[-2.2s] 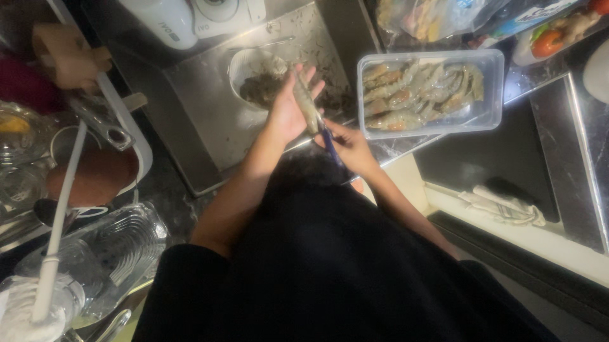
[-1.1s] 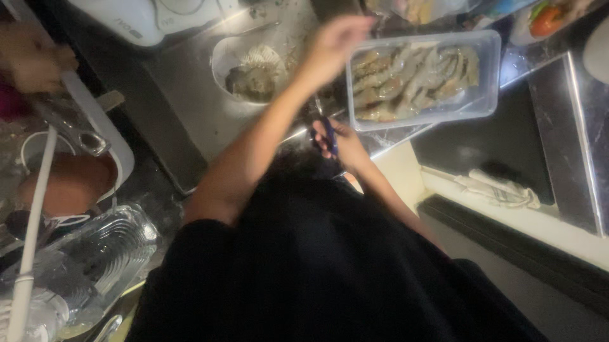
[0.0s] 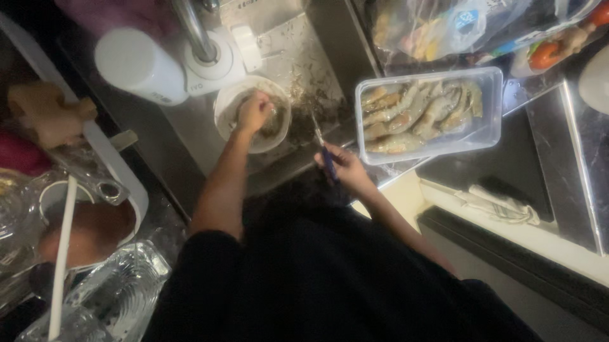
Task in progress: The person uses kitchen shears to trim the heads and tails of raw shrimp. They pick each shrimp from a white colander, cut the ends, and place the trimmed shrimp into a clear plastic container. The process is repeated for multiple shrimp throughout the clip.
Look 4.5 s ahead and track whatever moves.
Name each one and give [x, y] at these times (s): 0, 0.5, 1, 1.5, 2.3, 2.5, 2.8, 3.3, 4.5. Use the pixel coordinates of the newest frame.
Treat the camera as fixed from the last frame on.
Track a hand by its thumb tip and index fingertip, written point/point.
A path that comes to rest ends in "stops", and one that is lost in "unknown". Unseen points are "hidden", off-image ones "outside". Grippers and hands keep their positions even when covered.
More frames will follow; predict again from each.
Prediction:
blue-handled kitchen shears: [324, 153] [326, 151] [328, 154] [326, 154] [328, 162] [334, 164] [331, 169] [333, 169] [330, 177]
raw grey shrimp: hidden hidden hidden [250, 95] [275, 123] [277, 124] [274, 119] [274, 120] [284, 130]
left hand: [274, 105]/[268, 100] [276, 122]/[272, 108] [262, 98]/[258, 90] [256, 93]/[252, 86] [294, 136]/[275, 108] [295, 138]/[276, 105] [293, 136]/[285, 107] [287, 137]/[279, 105] [278, 97]/[289, 107]
right hand: [318, 160]/[319, 148] [319, 158]/[319, 143] [322, 161]/[320, 147] [323, 163]/[317, 152] [333, 165]/[315, 154] [332, 172]/[317, 164] [328, 172]/[330, 180] [327, 172]/[327, 175] [327, 192]/[324, 165]

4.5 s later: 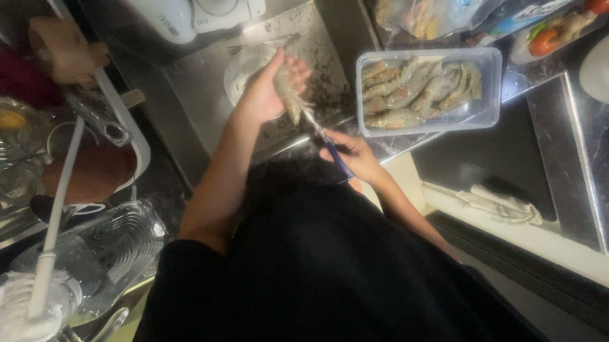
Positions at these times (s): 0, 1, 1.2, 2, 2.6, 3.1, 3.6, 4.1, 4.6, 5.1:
blue-handled kitchen shears: [326, 142] [330, 140] [328, 140] [329, 136] [323, 126] [327, 123] [326, 132] [335, 125] [328, 117] [324, 119]
raw grey shrimp: [285, 88] [298, 90] [302, 96] [307, 97] [279, 99] [283, 111] [326, 78] hidden hidden hidden
left hand: [280, 53]/[291, 67] [289, 57]/[301, 63] [295, 61]/[308, 67] [294, 72]/[307, 58] [279, 76]/[287, 74] [302, 92]/[302, 90] [319, 71]/[326, 72] [313, 31]/[309, 36] [261, 78]/[261, 77] [260, 73]/[257, 71]
right hand: [323, 155]/[322, 131] [323, 148]/[323, 125] [322, 146]/[323, 124] [321, 137]/[323, 115] [319, 134]/[313, 118] [321, 132]/[318, 117] [320, 135]/[319, 138] [332, 126]/[331, 135] [328, 122]/[323, 122] [322, 127]/[318, 117]

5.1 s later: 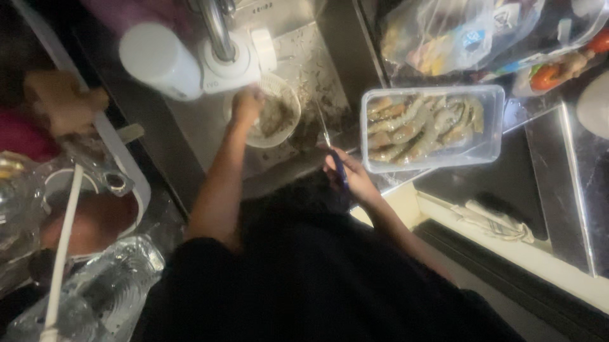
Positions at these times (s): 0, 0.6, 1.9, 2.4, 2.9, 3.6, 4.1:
blue-handled kitchen shears: [331, 151] [333, 154] [338, 175] [335, 179] [333, 179] [336, 176] [334, 173]
raw grey shrimp: hidden [277, 122] [274, 123] [289, 129] [293, 132] [312, 131] [310, 131]
left hand: [261, 93]/[259, 90] [296, 124]/[280, 118] [290, 130]/[288, 119] [304, 150]/[303, 123] [286, 98]/[294, 113] [294, 101]/[318, 93] [292, 106]/[308, 96]
right hand: [330, 161]/[324, 147] [337, 162]/[321, 150] [343, 188]/[324, 172] [333, 194]/[327, 165] [329, 192]/[325, 167] [328, 178]/[330, 153] [326, 175]/[327, 151]

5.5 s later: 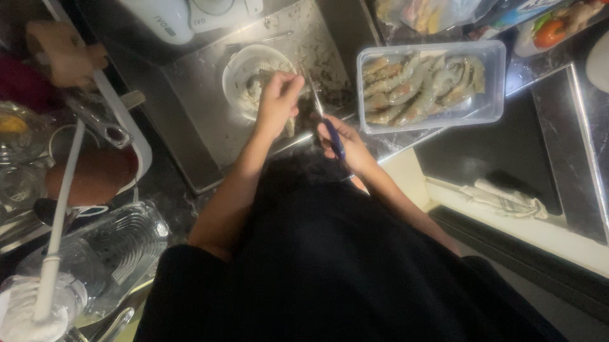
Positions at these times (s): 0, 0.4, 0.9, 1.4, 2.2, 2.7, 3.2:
blue-handled kitchen shears: [324, 122] [327, 127] [336, 132] [333, 117] [325, 122] [320, 129] [325, 124]
raw grey shrimp: [288, 106] [287, 107] [394, 79] hidden hidden hidden hidden
raw grey shrimp: hidden hidden hidden hidden hidden [245, 66] [265, 90]
left hand: [301, 80]/[299, 80] [301, 80]/[297, 81] [404, 49]/[403, 49] [264, 57]/[265, 55] [264, 75]/[254, 64] [266, 72]/[254, 48] [286, 94]/[271, 84]
right hand: [321, 128]/[310, 118] [325, 133]/[317, 127] [326, 127]/[323, 132] [329, 123]/[326, 125] [320, 127]/[317, 119] [320, 134]/[311, 123] [326, 129]/[311, 125]

